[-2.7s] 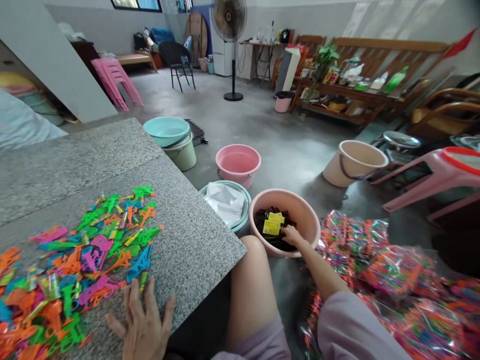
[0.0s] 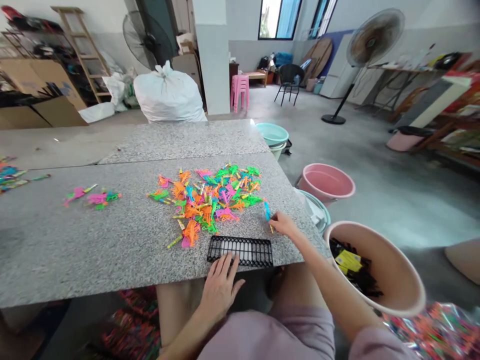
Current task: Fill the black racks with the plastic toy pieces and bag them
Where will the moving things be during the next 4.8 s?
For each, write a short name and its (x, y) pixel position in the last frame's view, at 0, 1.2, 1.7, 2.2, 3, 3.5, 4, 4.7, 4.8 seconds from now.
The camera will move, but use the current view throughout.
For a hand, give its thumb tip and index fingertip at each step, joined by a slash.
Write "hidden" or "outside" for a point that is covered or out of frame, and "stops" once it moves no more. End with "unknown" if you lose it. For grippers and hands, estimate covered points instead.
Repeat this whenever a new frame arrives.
black plastic rack with yellow label: (240, 251) (248, 240) (245, 242) (243, 247) (246, 245) stops
blue toy gun: (268, 213) (225, 249) (220, 248) (213, 252) stops
pink and orange toy gun: (226, 214) (226, 214) (226, 223) (236, 209) (215, 236) stops
orange and green toy gun: hidden hidden (244, 205) (244, 205) (244, 205) (249, 206) (252, 205) (218, 252) (218, 253)
left hand: (243, 275)/(240, 255) (262, 283)/(258, 260) (224, 261)/(218, 257) (218, 265)/(217, 261) (219, 264)/(218, 261) (218, 266)/(218, 262) (222, 264)/(218, 262) (217, 268)/(219, 262) (214, 267)/(211, 255)
right hand: (271, 222)/(272, 226) (225, 265)/(227, 251) (235, 220)/(234, 217) (235, 223)/(233, 223) (217, 242)/(211, 233) (258, 203)/(254, 201) (254, 215)/(252, 215) (227, 265)/(225, 258) (227, 264)/(225, 257)

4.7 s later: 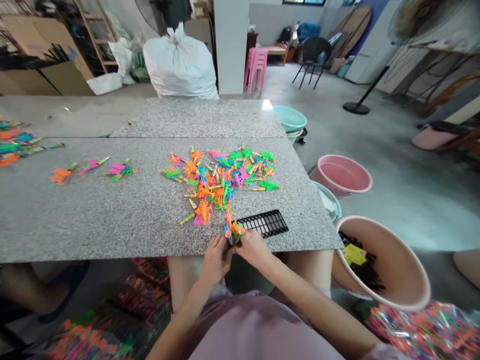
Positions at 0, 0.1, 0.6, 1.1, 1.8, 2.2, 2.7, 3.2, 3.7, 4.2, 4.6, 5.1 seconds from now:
black plastic rack with yellow label: (259, 226) (258, 228) (257, 227) (258, 228) (255, 228) (254, 237) (253, 236) (255, 234) (252, 232) (247, 228) stops
blue toy gun: (228, 234) (228, 235) (229, 234) (229, 235) (232, 242) (221, 242) (221, 242) (220, 244) (218, 246) (218, 241) (218, 237) (218, 232)
orange and green toy gun: (237, 232) (237, 233) (240, 229) (240, 231) (243, 236) (231, 234) (231, 236) (228, 240) (226, 243) (222, 238) (222, 238) (224, 234)
green toy gun: (268, 186) (268, 186) (268, 186) (268, 186) (268, 186) (264, 186) (261, 193) (228, 221) (222, 222) (220, 216) (220, 215) (223, 217)
tangled pink and green toy guns: hidden hidden hidden hidden hidden hidden hidden hidden hidden (257, 178) (250, 217) (272, 230)
left hand: (228, 248)/(230, 243) (227, 247)/(224, 236) (236, 240)/(237, 218) (240, 244)/(237, 216) (240, 242)/(239, 222) (236, 239)/(233, 234) (233, 239)/(233, 232) (232, 239)/(233, 233) (229, 240)/(231, 235) (226, 238)/(229, 232) (227, 239)/(230, 232) (243, 254)/(237, 220)
right hand: (238, 246)/(235, 239) (238, 245)/(235, 239) (237, 242)/(235, 239) (241, 243)/(235, 242) (244, 244)/(237, 237) (267, 200)/(260, 201) (253, 208)/(252, 209) (228, 223)/(225, 221) (225, 219)/(219, 215) (264, 183)/(257, 182) (241, 229)/(241, 225) (270, 250)/(262, 253)

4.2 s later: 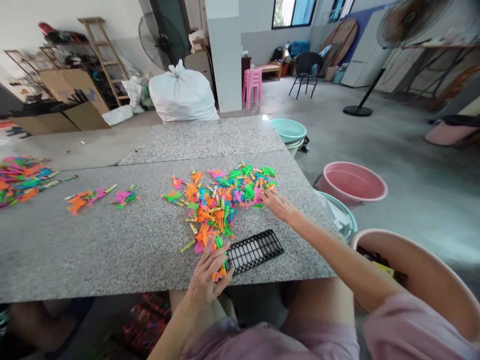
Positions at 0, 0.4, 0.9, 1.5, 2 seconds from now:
blue toy gun: (218, 275) (218, 270) (217, 264) stops
tangled pink and green toy guns: (258, 197) (252, 242) (274, 262) (294, 305) (288, 321)
left hand: (228, 269)/(229, 262) (228, 271)/(230, 263) (240, 298)/(231, 260) (295, 313)/(295, 319) (278, 335)/(288, 345)
right hand: (266, 202)/(259, 201) (243, 258)/(244, 252) (273, 289)/(265, 291) (294, 313)/(312, 322) (285, 331)/(301, 349)

